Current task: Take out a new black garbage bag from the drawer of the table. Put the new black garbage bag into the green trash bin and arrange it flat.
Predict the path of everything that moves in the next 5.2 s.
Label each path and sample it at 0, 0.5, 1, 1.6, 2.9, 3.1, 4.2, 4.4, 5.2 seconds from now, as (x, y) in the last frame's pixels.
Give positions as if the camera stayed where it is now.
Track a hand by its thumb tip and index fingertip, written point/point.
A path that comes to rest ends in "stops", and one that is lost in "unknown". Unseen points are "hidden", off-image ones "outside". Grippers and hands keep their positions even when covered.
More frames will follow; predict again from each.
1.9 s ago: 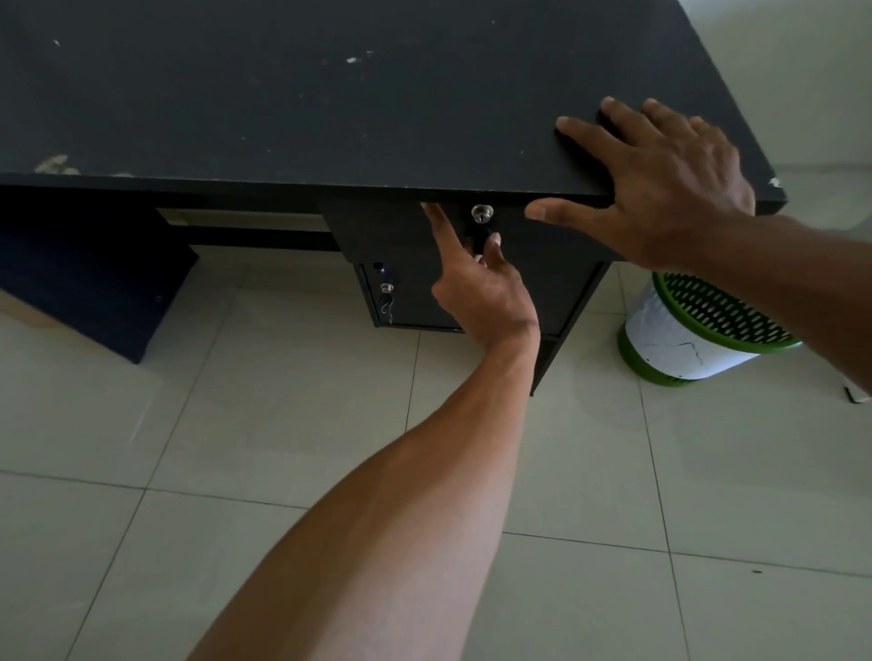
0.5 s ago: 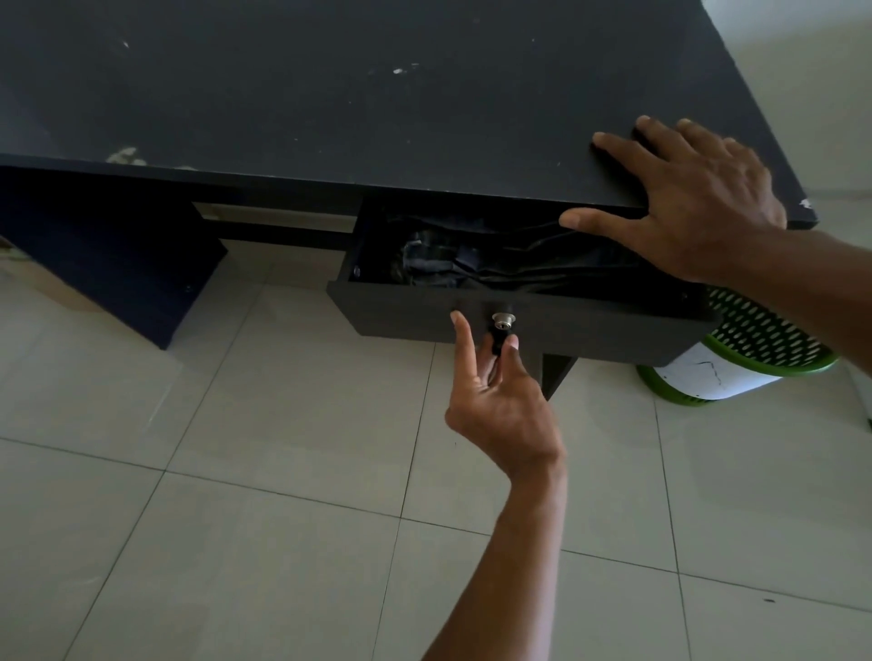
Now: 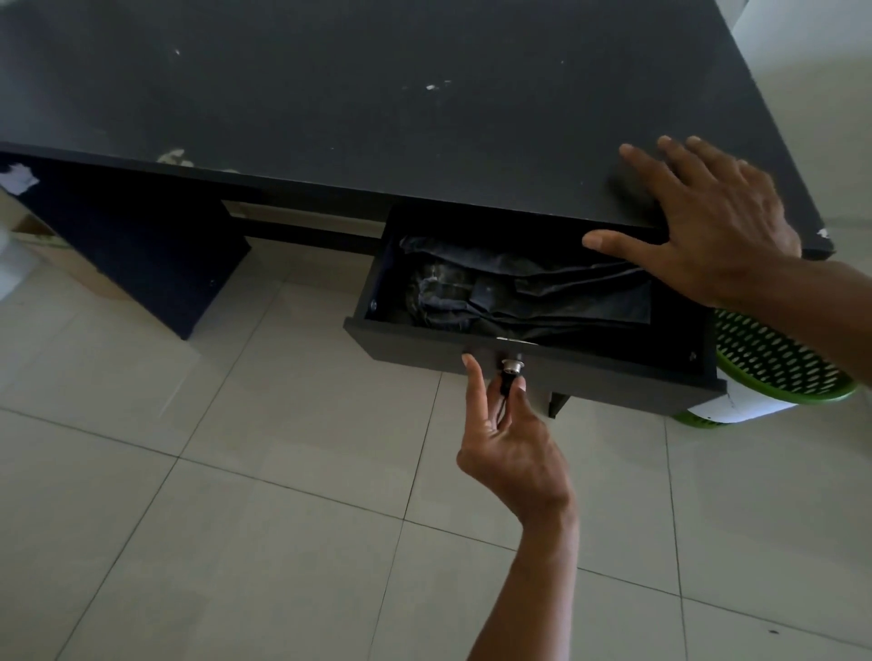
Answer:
black desk drawer: (534, 320) (525, 317) (532, 315) (561, 273) (733, 104) (733, 104) hidden hidden hidden
black garbage bag: (525, 289) (500, 291) (502, 286) (494, 121) (653, 112) (665, 105) outside (835, 288) (801, 348)
left hand: (526, 386)/(468, 361) (525, 386)/(466, 361) (525, 385)/(465, 360) (540, 335)/(475, 313) (491, 276)/(465, 236) (546, 115)/(508, 57) (840, 258)/(831, 198) (819, 303)/(753, 271) (773, 313)/(772, 312)
right hand: (597, 236)/(629, 145) (551, 347)/(502, 264) (553, 297)/(490, 265) (576, 177)/(507, 114) (633, 179)/(603, 134) (629, 182)/(605, 134) outside/(862, 251) (834, 326)/(822, 294) (813, 321)/(807, 322)

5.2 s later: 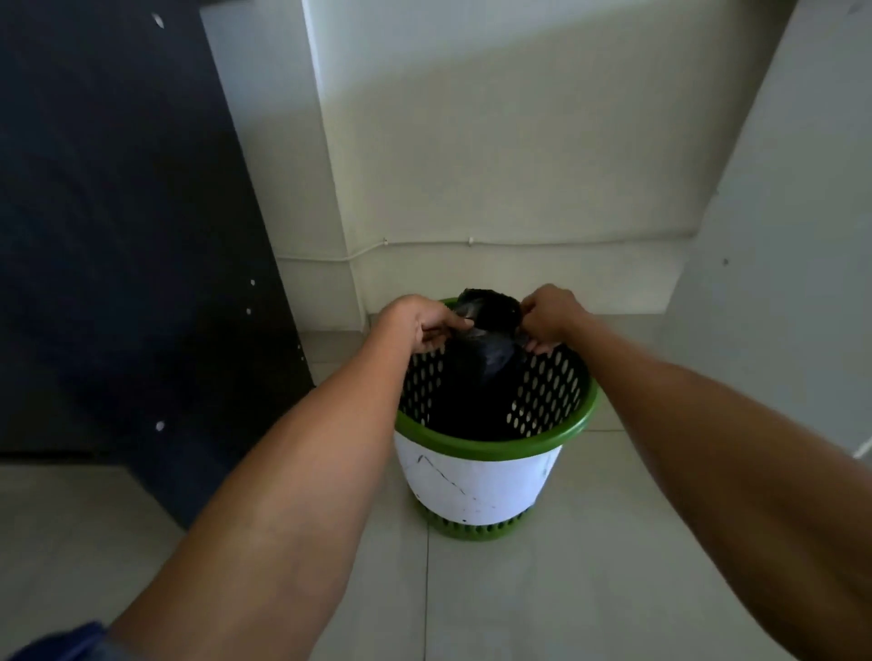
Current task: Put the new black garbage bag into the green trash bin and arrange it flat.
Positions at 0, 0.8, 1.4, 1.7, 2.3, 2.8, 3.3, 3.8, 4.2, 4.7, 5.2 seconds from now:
black garbage bag: (482, 361) (482, 365) (474, 370) (471, 362) (485, 361) (479, 352) (475, 363) (476, 355) (477, 353) (467, 363) (457, 353)
left hand: (466, 327)/(455, 325) (455, 325)/(449, 325) (456, 321)/(443, 316) (430, 320)/(425, 313) (416, 289)/(416, 302) (378, 297)/(367, 319) (381, 326)/(386, 333) (412, 299)/(409, 304) (353, 281)/(362, 290) (381, 284)/(400, 275) (372, 263)/(377, 284)
right hand: (525, 331)/(518, 333) (492, 332)/(511, 339) (473, 339)/(481, 336) (495, 314)/(518, 319) (577, 263)/(577, 279) (561, 290)/(562, 301) (560, 311)/(543, 322) (553, 280)/(550, 272) (560, 313)/(577, 311) (528, 328)/(567, 334) (510, 368)/(511, 316)

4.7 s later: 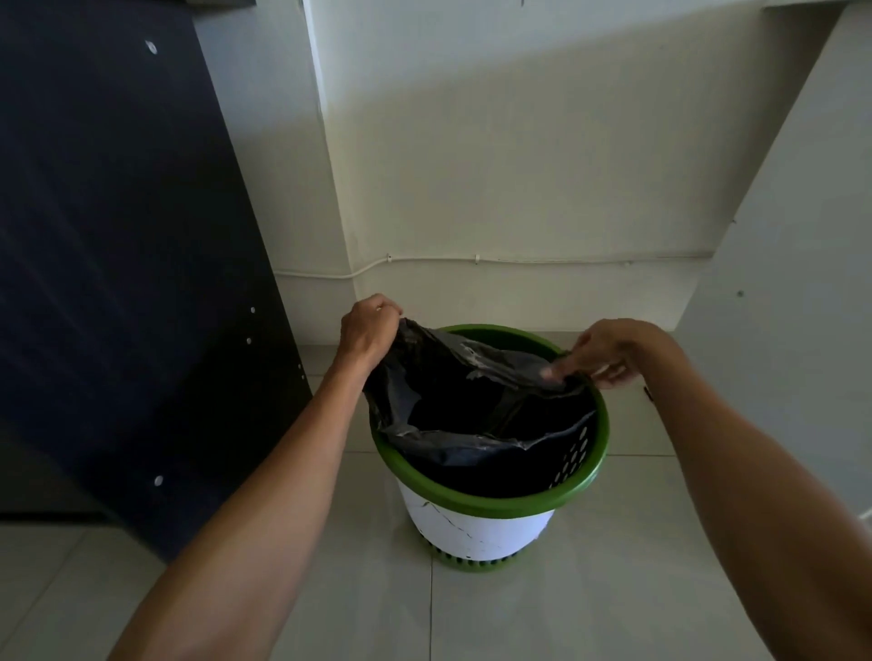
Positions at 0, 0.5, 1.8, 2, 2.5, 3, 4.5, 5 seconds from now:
black garbage bag: (477, 405) (467, 395) (488, 382) (488, 385) (489, 399) (488, 403) (493, 420) (490, 396)
left hand: (389, 320)/(408, 309) (380, 299)/(384, 320) (392, 316)/(387, 346) (389, 316)/(386, 340) (398, 357)/(404, 368) (398, 361)/(399, 376) (375, 476)/(382, 482) (376, 446)/(385, 447)
right hand: (541, 370)/(580, 375) (522, 416)/(522, 352) (574, 324)/(591, 354) (570, 321)/(592, 350) unknown

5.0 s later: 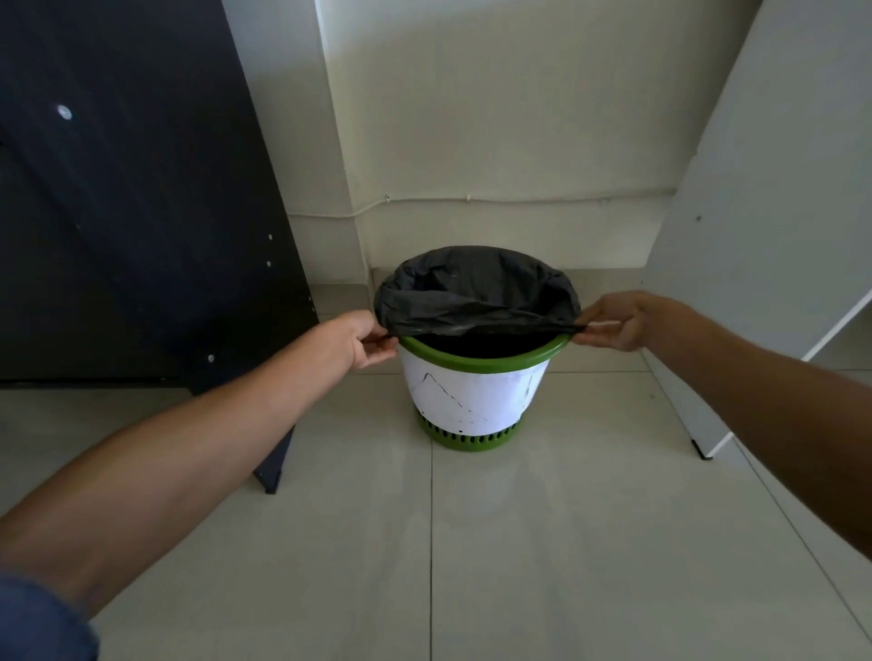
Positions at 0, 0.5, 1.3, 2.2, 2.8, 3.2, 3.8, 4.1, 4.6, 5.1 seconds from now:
black garbage bag: (477, 294) (485, 302) (477, 297) (474, 301) (473, 305) (473, 306) (472, 310) stops
left hand: (384, 337)/(391, 336) (391, 335)/(397, 335) (396, 345)/(402, 344) (403, 348)/(407, 348) (409, 364)/(419, 362) (417, 362)/(408, 348) (414, 378)/(403, 359) (363, 331)/(366, 335) (379, 319)/(385, 315) (367, 265)/(354, 276)
right hand: (579, 335)/(574, 326) (580, 356)/(567, 353) (565, 351)/(556, 343) (549, 362)/(546, 354) (545, 360)/(534, 366) (538, 366)/(533, 360) (531, 386)/(528, 376) (569, 333)/(559, 341) (554, 334)/(556, 325) (587, 239)/(583, 231)

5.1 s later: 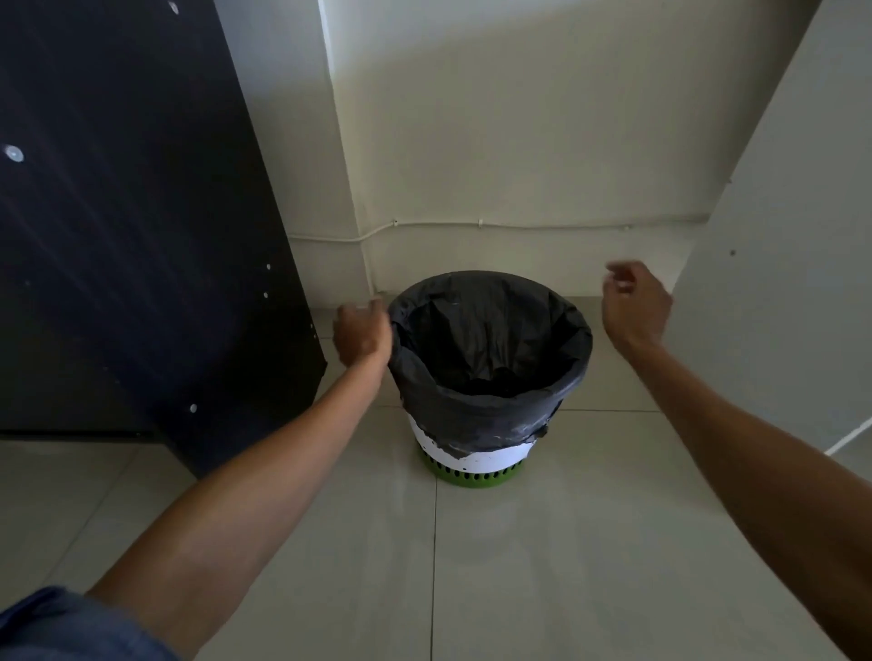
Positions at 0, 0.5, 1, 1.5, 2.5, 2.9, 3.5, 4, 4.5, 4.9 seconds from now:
black garbage bag: (488, 354) (491, 357) (500, 354) (500, 354) (519, 372) (517, 362) (487, 348) (473, 345) (477, 345) (479, 339)
green and white trash bin: (481, 406) (485, 404) (495, 376) (493, 375) (511, 391) (510, 379) (486, 362) (472, 358) stops
left hand: (370, 301)/(356, 310) (412, 334)/(413, 303) (404, 346)/(411, 300) (418, 335)/(413, 327) (419, 370)/(398, 321) (418, 360)/(415, 301) (442, 383)/(419, 329) (497, 422)/(450, 433) (491, 427)/(438, 437) (491, 405)/(441, 400)
right hand: (613, 279)/(608, 269) (525, 384)/(533, 350) (501, 389)/(513, 381) (493, 415)/(509, 400) (482, 422)/(497, 408) (480, 441)/(496, 432) (552, 408)/(603, 357) (552, 404)/(571, 390) (563, 391)/(603, 329) (555, 394)/(594, 338)

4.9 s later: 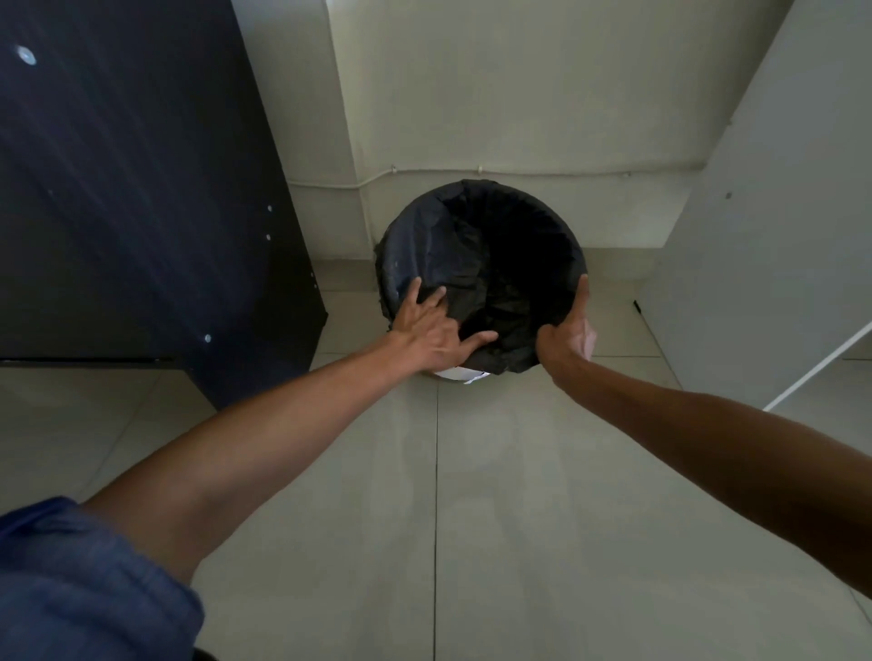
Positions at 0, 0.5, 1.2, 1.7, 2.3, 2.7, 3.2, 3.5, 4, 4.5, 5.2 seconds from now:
black garbage bag: (481, 277) (476, 278) (454, 298) (440, 290) (439, 290) (433, 282) (429, 294) (444, 279) (446, 292) (468, 262) (471, 256)
green and white trash bin: (477, 303) (473, 304) (454, 317) (440, 309) (439, 310) (434, 308) (430, 313) (442, 311) (445, 314) (462, 308) (465, 320)
left hand: (492, 337)/(444, 339) (480, 335)/(410, 355) (456, 336)/(419, 322) (448, 333)/(407, 334) (446, 327)/(411, 339) (445, 332)/(406, 341) (444, 351)/(405, 349) (441, 319)/(403, 324) (440, 344)/(405, 331) (405, 279)/(376, 245) (385, 284)/(395, 279)
right hand: (553, 329)/(591, 275) (552, 317)/(589, 272) (544, 327)/(571, 266) (522, 319)/(543, 258) (500, 369)/(516, 344) (481, 365)/(475, 338) (483, 393)/(450, 354) (509, 348)/(491, 319) (501, 393)/(475, 351) (475, 348)/(491, 331) (484, 308)/(491, 281)

